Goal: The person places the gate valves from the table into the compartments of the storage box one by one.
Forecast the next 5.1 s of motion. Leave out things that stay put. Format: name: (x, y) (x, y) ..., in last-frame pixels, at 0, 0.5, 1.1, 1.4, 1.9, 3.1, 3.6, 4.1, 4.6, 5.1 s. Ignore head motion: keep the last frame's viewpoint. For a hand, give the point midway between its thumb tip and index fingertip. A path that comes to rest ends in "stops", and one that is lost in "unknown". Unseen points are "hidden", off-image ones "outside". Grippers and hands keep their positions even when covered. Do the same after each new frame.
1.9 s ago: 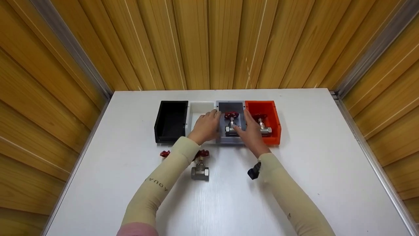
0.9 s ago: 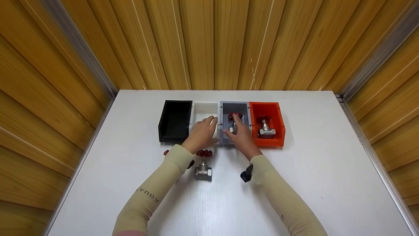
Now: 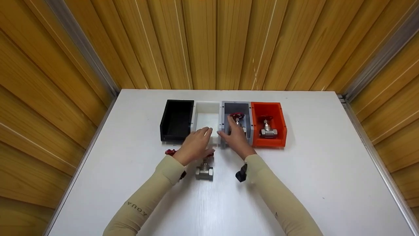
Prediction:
metal gate valve with red handwheel: (205, 167) (205, 167) (205, 167) (205, 167) (206, 166) (206, 165) (207, 163) (207, 158) (208, 151) (208, 145)
left hand: (216, 141) (218, 153) (214, 165) (211, 165) (209, 165) (206, 160) (207, 159) (210, 157) (211, 153) (210, 146)

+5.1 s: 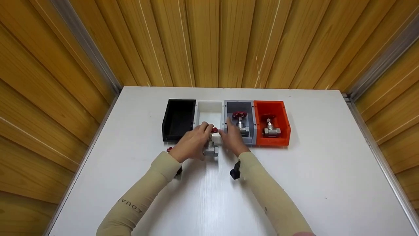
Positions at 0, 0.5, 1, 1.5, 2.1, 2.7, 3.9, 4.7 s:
metal gate valve with red handwheel: (210, 144) (210, 137) (209, 133) (210, 129) (211, 127) (211, 124) stops
left hand: (212, 145) (213, 138) (213, 136) (212, 130) (213, 127) (213, 126) (213, 123) (215, 120)

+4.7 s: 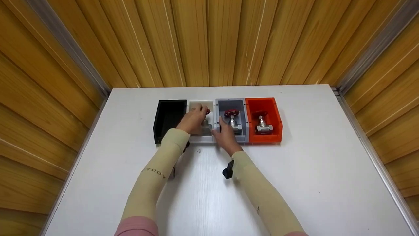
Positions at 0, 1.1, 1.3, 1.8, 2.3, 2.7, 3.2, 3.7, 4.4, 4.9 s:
left hand: (207, 119) (208, 121) (208, 120) (208, 118) (206, 118) (206, 119) (207, 121) (207, 123) (199, 126) (193, 129)

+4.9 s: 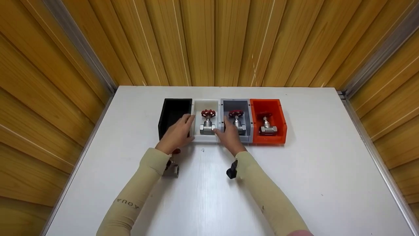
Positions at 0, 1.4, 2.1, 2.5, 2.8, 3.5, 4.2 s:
left hand: (198, 128) (184, 141) (181, 153) (179, 158) (178, 161) stops
right hand: (223, 124) (214, 118) (202, 122) (199, 123) (198, 124) (195, 124) (193, 124)

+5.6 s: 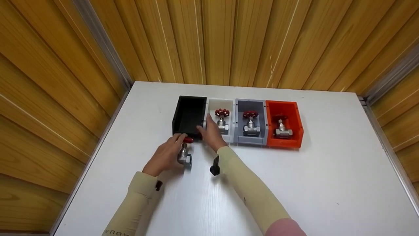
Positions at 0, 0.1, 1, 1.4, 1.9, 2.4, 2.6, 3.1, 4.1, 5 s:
metal gate valve with red handwheel: (185, 152) (185, 151) (187, 139) (187, 136) (188, 130) (189, 126) (189, 125) (189, 122) (190, 118) (192, 118)
left hand: (187, 151) (188, 150) (191, 139) (191, 136) (191, 130) (192, 126) (193, 125) (192, 123) (193, 118) (195, 118)

